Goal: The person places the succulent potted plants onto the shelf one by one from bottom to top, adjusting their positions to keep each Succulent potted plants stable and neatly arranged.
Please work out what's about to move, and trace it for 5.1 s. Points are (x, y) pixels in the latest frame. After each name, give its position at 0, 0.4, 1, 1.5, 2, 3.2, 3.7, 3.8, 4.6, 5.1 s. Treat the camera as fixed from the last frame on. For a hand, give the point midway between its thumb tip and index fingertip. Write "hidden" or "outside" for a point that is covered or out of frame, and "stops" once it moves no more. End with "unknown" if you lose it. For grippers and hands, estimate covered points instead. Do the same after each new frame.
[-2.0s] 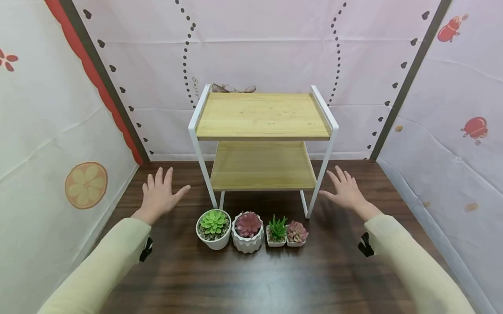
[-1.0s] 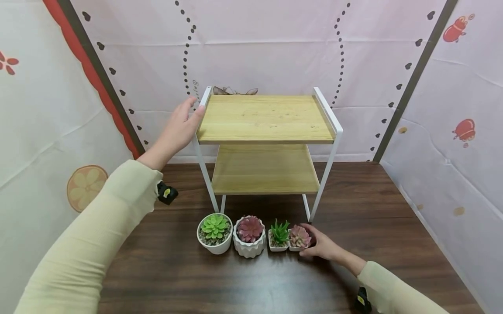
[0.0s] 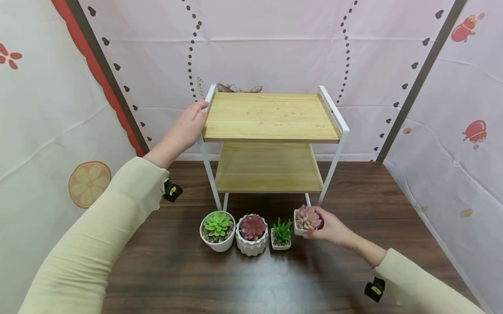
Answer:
pink succulent in small square white pot: (307, 222) (283, 188) (236, 172) (231, 173) stops
spiky green succulent in small square white pot: (281, 236) (281, 236) (281, 236) (281, 236) (281, 236) (281, 236) (282, 235) (282, 235) (289, 221) (282, 182)
right hand: (294, 222) (271, 187) (228, 171) (222, 173) (222, 173) (281, 231) (274, 234) (274, 235) (280, 222) (272, 186)

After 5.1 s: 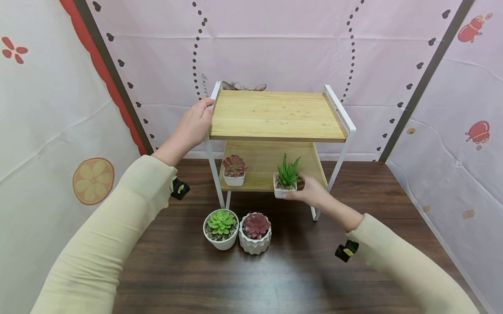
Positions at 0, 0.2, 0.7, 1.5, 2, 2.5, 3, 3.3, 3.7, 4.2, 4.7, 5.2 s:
spiky green succulent in small square white pot: (286, 181) (280, 172) (288, 170) (300, 169) stops
red succulent in round textured white pot: (255, 233) (255, 233) (255, 233) (255, 233) (255, 233) (255, 233) (255, 233) (255, 233) (255, 232) (256, 233) (264, 234) (271, 221)
right hand: (276, 184) (271, 175) (279, 171) (290, 170) (292, 170) (293, 169) (302, 190) (273, 227) (248, 227) (246, 229) (255, 228) (263, 212)

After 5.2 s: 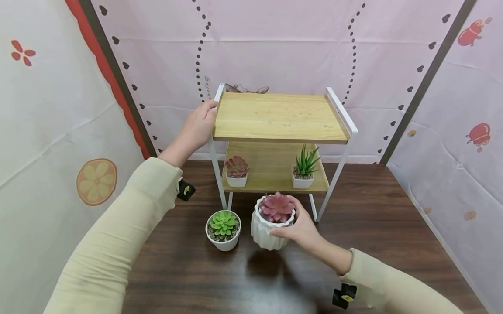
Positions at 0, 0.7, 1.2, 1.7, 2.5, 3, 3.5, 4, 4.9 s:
red succulent in round textured white pot: (273, 222) (268, 169) (239, 106) stops
right hand: (265, 213) (262, 156) (232, 92) (227, 91) (230, 93) (231, 94) (235, 148) (232, 222) (216, 226)

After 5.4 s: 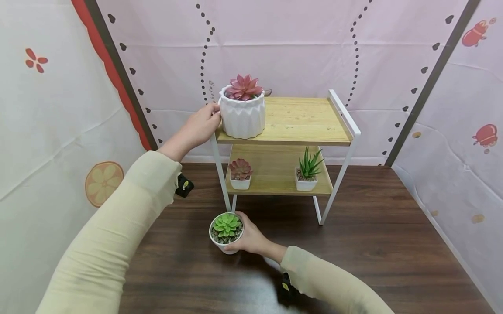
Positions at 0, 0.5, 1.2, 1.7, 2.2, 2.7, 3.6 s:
green rosette succulent in smooth round white pot: (226, 232) (248, 228) (309, 145) (324, 109) stops
right hand: (219, 228) (242, 221) (302, 135) (314, 100) stops

